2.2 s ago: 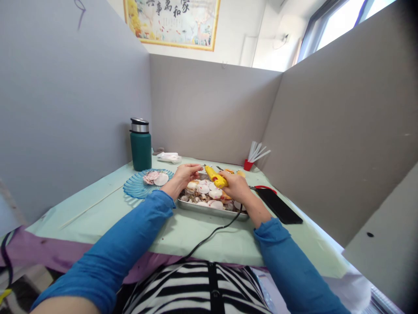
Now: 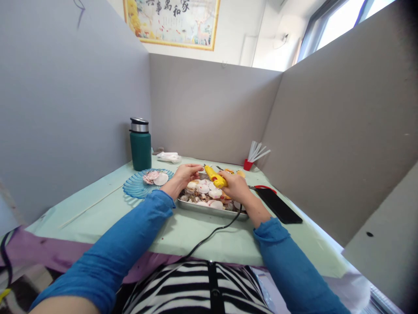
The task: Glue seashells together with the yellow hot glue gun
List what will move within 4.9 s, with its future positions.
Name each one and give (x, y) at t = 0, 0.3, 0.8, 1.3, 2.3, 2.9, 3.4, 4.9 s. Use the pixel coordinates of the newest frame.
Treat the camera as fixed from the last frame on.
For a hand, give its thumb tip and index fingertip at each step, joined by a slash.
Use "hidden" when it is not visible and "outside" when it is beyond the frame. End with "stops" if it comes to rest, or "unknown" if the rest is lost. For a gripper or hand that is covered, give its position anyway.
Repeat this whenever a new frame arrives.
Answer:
yellow hot glue gun: (216, 177) (215, 178) (215, 178) (215, 178) (216, 177) (217, 180) (213, 186) (210, 196)
right hand: (221, 185)/(216, 177) (220, 186)/(215, 178) (220, 186)/(215, 178) (220, 186)/(215, 178) (219, 186)/(215, 177) (217, 188)/(216, 178) (212, 195)/(214, 184) (220, 182)/(217, 184)

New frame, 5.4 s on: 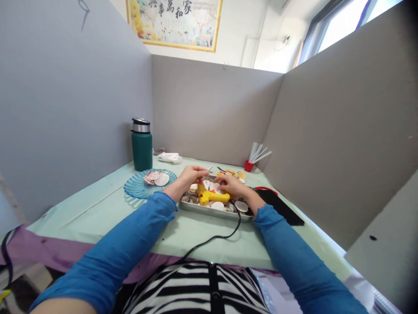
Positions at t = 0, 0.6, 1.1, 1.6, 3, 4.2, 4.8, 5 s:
right hand: (219, 188)/(213, 184) (220, 177)/(221, 181) (215, 177)/(217, 184) (215, 176)/(216, 183) (213, 179)/(217, 186) stops

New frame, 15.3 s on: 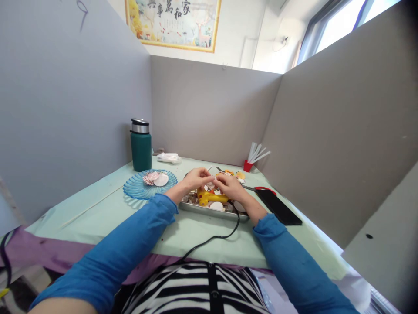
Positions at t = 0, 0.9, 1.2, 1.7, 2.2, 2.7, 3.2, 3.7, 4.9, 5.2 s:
yellow hot glue gun: (210, 198) (210, 198) (210, 198) (206, 195) (221, 165) (223, 169) (224, 173) (224, 177) stops
small white seashell: (212, 178) (212, 178) (208, 174) (199, 168) (203, 176) (202, 183) stops
white and pink seashell cluster: (213, 181) (213, 182) (206, 183) (197, 173) (202, 185) (203, 187) stops
left hand: (216, 179)/(210, 179) (216, 179)/(211, 182) (211, 170)/(206, 173) (201, 163)/(198, 168) (203, 173)/(202, 175) (203, 184)/(202, 182) stops
right hand: (214, 180)/(217, 188) (214, 180)/(216, 187) (211, 188)/(213, 185) (209, 199)/(209, 193) (220, 173)/(221, 175) (221, 178)/(222, 182) unknown

